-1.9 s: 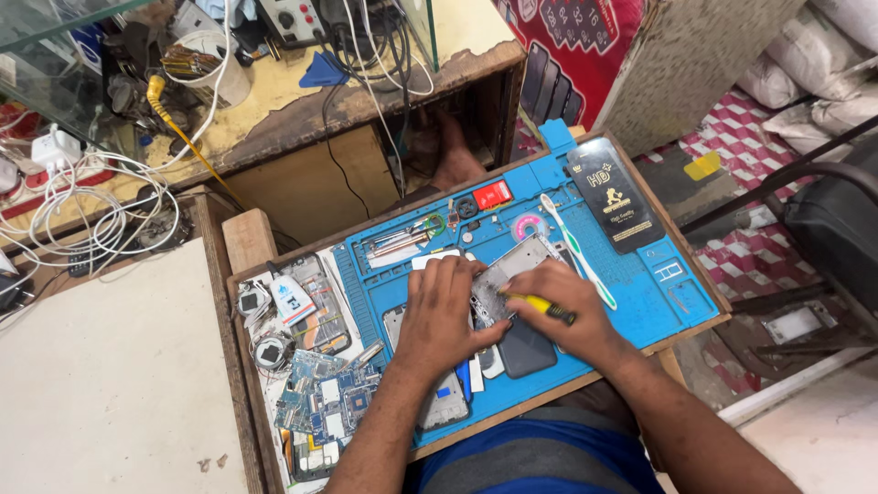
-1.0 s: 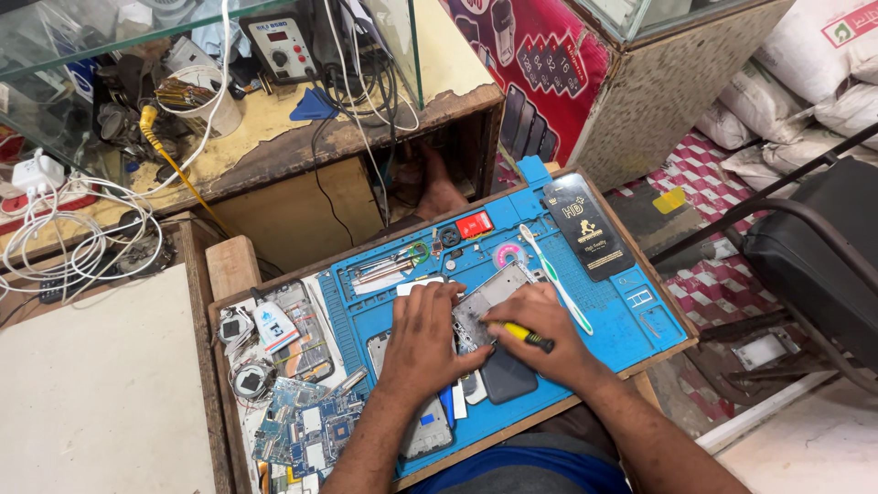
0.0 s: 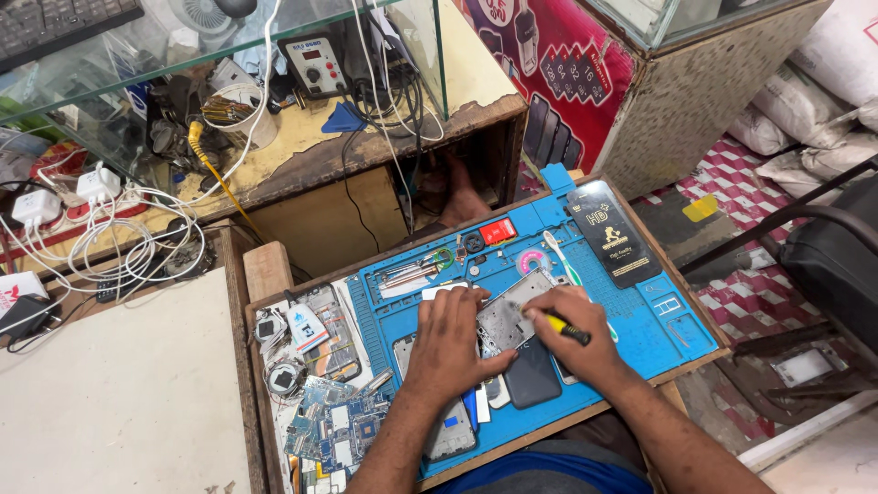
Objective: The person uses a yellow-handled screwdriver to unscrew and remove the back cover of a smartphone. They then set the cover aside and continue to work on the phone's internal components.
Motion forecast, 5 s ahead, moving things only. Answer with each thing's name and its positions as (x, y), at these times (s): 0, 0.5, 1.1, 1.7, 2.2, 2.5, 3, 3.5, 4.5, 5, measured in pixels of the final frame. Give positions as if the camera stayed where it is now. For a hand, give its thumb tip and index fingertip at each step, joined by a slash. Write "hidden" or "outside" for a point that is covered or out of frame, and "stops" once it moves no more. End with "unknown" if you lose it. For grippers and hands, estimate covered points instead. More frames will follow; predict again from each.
yellow and black screwdriver: (556, 324) (556, 321) (551, 330) (538, 339) (536, 340) (542, 336) (545, 332) stops
right hand: (532, 317)/(528, 312) (533, 314)/(530, 307) (527, 328)/(524, 321) (515, 344)/(511, 329) (514, 345)/(508, 329) (517, 337)/(513, 327) (523, 332)/(520, 323) stops

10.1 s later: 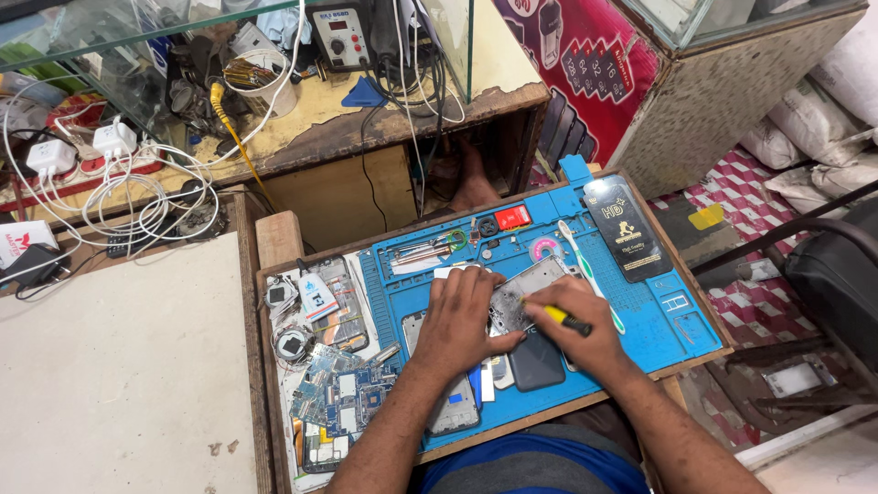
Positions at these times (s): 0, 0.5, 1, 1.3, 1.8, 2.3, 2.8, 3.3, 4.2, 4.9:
right hand: (531, 314)/(529, 301) (536, 310)/(537, 305) (543, 302)/(540, 302) (538, 315)/(535, 310) (542, 306)/(539, 305) (538, 313)/(535, 310) (527, 324)/(523, 308) (543, 312)/(541, 321) (551, 301)/(549, 313) (553, 298)/(547, 311)

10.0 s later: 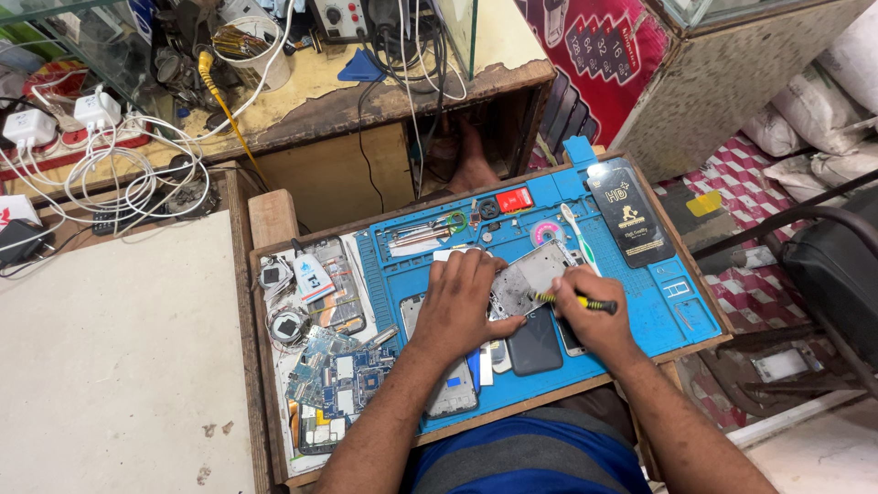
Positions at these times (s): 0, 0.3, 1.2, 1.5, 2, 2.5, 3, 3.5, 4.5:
right hand: (557, 283)/(561, 305) (558, 279)/(557, 299) (554, 281)/(556, 300) (547, 290)/(551, 308) (545, 292)/(550, 308) (547, 292)/(552, 308) (547, 294)/(554, 314) (554, 283)/(556, 298) (542, 300)/(545, 305)

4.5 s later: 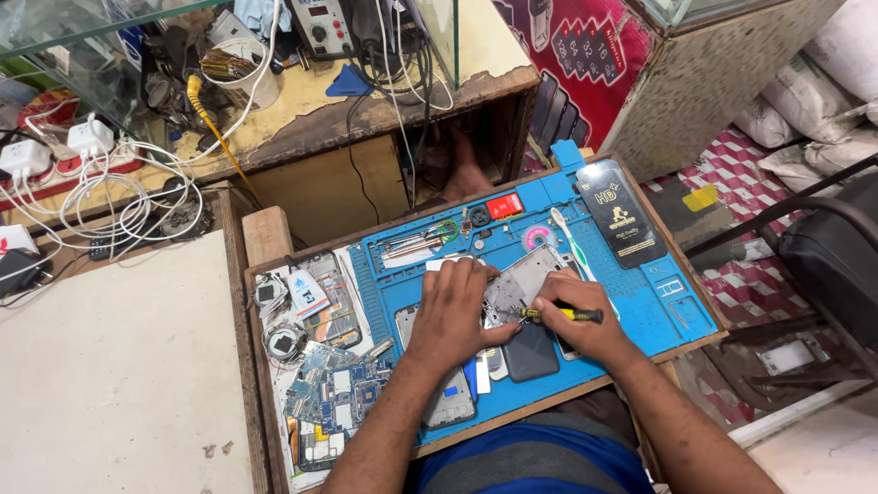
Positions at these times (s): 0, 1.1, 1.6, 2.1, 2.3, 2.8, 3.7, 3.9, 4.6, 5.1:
yellow and black screwdriver: (562, 314) (565, 311) (555, 310) (550, 304) (544, 313) (553, 304) (563, 298) (556, 311) (560, 314) (565, 308)
right hand: (536, 305)/(539, 309) (536, 301)/(539, 313) (526, 307)/(525, 302) (524, 304)/(524, 289) (520, 320)/(517, 301) (529, 299)/(528, 291) (538, 295)/(537, 291) (532, 308)/(532, 304) (535, 308)/(534, 302) (539, 302)/(537, 299)

